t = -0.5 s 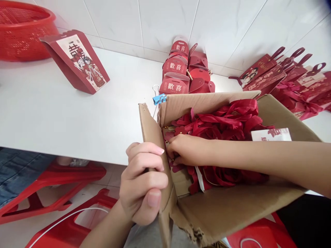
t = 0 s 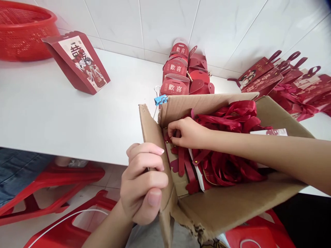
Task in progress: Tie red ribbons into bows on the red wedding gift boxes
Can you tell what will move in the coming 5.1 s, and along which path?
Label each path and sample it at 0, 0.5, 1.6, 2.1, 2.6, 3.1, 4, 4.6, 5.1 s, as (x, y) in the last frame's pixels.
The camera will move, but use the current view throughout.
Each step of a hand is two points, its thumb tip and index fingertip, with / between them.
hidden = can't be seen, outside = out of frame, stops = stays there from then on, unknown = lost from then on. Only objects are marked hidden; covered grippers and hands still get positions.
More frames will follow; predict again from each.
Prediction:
open cardboard box of red ribbons: (222, 169) (224, 170) (278, 162) (282, 127) (273, 115) (264, 102) (240, 77) (242, 82) (242, 82)
red gift box with wedding couple picture: (80, 63) (80, 63) (80, 63) (80, 63) (80, 63) (80, 63) (80, 63) (80, 63) (142, 66)
red gift box with floral calligraphy print: hidden hidden (109, 60) (109, 60) (109, 60) (109, 60) (109, 60) (109, 60) (107, 50)
left hand: (162, 189)/(167, 189) (161, 188)/(168, 189) (271, 211)/(278, 208) (296, 165)/(313, 154) (290, 148)/(296, 135) (281, 122)/(280, 118) (252, 92)/(254, 84) (185, 77)/(179, 49) (131, 69)/(118, 63)
right hand: (176, 139)/(171, 141) (169, 141)/(167, 143) outside unknown

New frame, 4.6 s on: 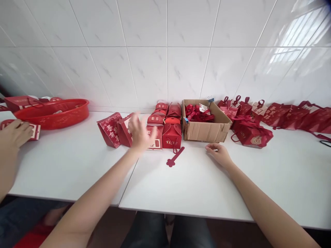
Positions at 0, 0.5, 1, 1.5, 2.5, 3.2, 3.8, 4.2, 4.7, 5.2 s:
red gift box with wedding couple picture: (127, 130) (128, 129) (122, 136) (120, 165) (150, 153) (151, 154) (153, 155) (154, 158) (154, 161) (154, 161)
red gift box with floral calligraphy print: (110, 130) (111, 122) (107, 131) (139, 150) (148, 132) (147, 132) (147, 133) (144, 133) stops
red strap with flower-shaped end: (175, 157) (175, 157) (175, 157) (175, 157) (175, 157) (175, 157) (174, 163) (176, 166) (177, 168) (179, 117)
left hand: (155, 128)/(148, 116) (125, 127)/(119, 125) (111, 125)/(109, 130) (124, 141)/(122, 142) (141, 141)/(146, 140) (141, 141)/(146, 144) (142, 144)/(148, 143) (142, 152)/(148, 141) (132, 146)/(137, 135) (107, 85)/(113, 89)
right hand: (206, 147)/(207, 149) (206, 147)/(207, 149) (205, 149)/(206, 148) (209, 145)/(211, 148) (208, 150)/(209, 150) (190, 157)/(185, 151) (175, 166)/(175, 165) (176, 169)/(175, 166) (178, 170)/(178, 174) (177, 119)/(178, 121)

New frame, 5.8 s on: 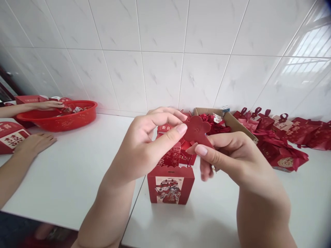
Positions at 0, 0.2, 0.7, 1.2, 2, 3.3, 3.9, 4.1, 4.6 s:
red strap with flower-shaped end: (199, 134) (194, 136) (200, 132) (199, 139) (201, 134) (178, 120) (179, 117) (185, 117) (209, 188)
left hand: (184, 127)/(187, 137) (182, 129)/(186, 136) (191, 134)/(202, 140) (191, 136)/(199, 142) (187, 129)/(192, 136) (159, 104)/(166, 108) (150, 101)/(155, 106) (151, 110)/(158, 115) (171, 174)/(167, 186)
right hand: (193, 155)/(201, 172) (209, 138)/(212, 130) (205, 145)/(206, 139) (209, 143)/(202, 141) (231, 133)/(231, 135) unknown

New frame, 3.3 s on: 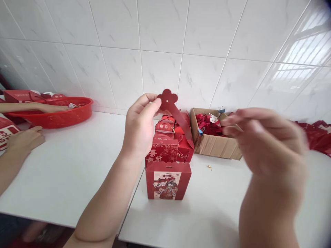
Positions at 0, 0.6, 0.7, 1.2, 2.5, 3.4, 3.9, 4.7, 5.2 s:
red gift box with wedding couple picture: (168, 181) (168, 181) (168, 181) (168, 181) (183, 175) (187, 179) (187, 180) (188, 179) (188, 177)
red strap with flower-shaped end: (177, 116) (178, 113) (184, 113) (206, 175) (230, 161) (230, 159) (216, 147) (195, 142) (195, 142)
left hand: (159, 100)/(166, 104) (151, 97)/(156, 102) (152, 106)/(158, 110) (170, 165)/(166, 176) (175, 162)/(179, 149) (179, 164)/(184, 161) (183, 162)/(175, 165) (187, 159)/(177, 164) (184, 158)/(177, 161)

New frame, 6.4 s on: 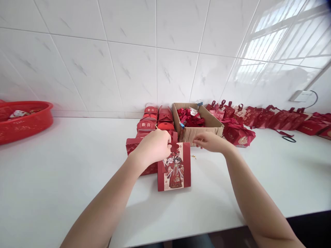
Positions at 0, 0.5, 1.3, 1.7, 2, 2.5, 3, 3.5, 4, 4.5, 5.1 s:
red gift box with wedding couple picture: (174, 167) (175, 166) (183, 173) (182, 175) (181, 175) (183, 175) (186, 170) (205, 185) (187, 171) (189, 173) (198, 174)
red strap with flower-shaped end: (174, 141) (174, 141) (185, 146) (186, 146) (186, 147) (189, 149) (200, 161) (214, 166) (197, 169) (198, 173) (193, 176)
small gold split pin: (194, 156) (196, 157) (199, 158) (187, 160) (187, 160) (189, 160) (189, 173) (188, 172) (188, 170) hidden hidden
left hand: (167, 150)/(162, 146) (167, 149)/(163, 149) (181, 157)/(176, 163) (182, 157)/(175, 161) (181, 157)/(174, 161) (183, 159)/(177, 165) unknown
right hand: (194, 142)/(196, 148) (195, 155)/(194, 158) (199, 161)/(202, 159) (194, 161)/(189, 163) (194, 162)/(190, 164) (193, 160)/(194, 151) (192, 175)/(195, 177) (196, 175)/(196, 180) (192, 173)/(195, 177) (193, 170)/(196, 174) (190, 172)/(189, 166)

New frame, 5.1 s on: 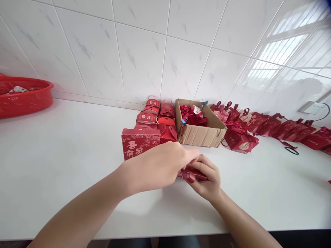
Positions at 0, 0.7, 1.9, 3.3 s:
red gift box with wedding couple picture: (194, 174) (193, 173) (190, 166) (238, 166)
red strap with flower-shaped end: (188, 176) (188, 176) (194, 156) (256, 157)
left hand: (178, 165)/(183, 171) (178, 165)/(182, 172) (182, 148)/(189, 137) (151, 118)/(144, 94)
right hand: (186, 171)/(186, 165) (182, 174)/(181, 169) (189, 160)/(190, 161) (249, 155)/(252, 155)

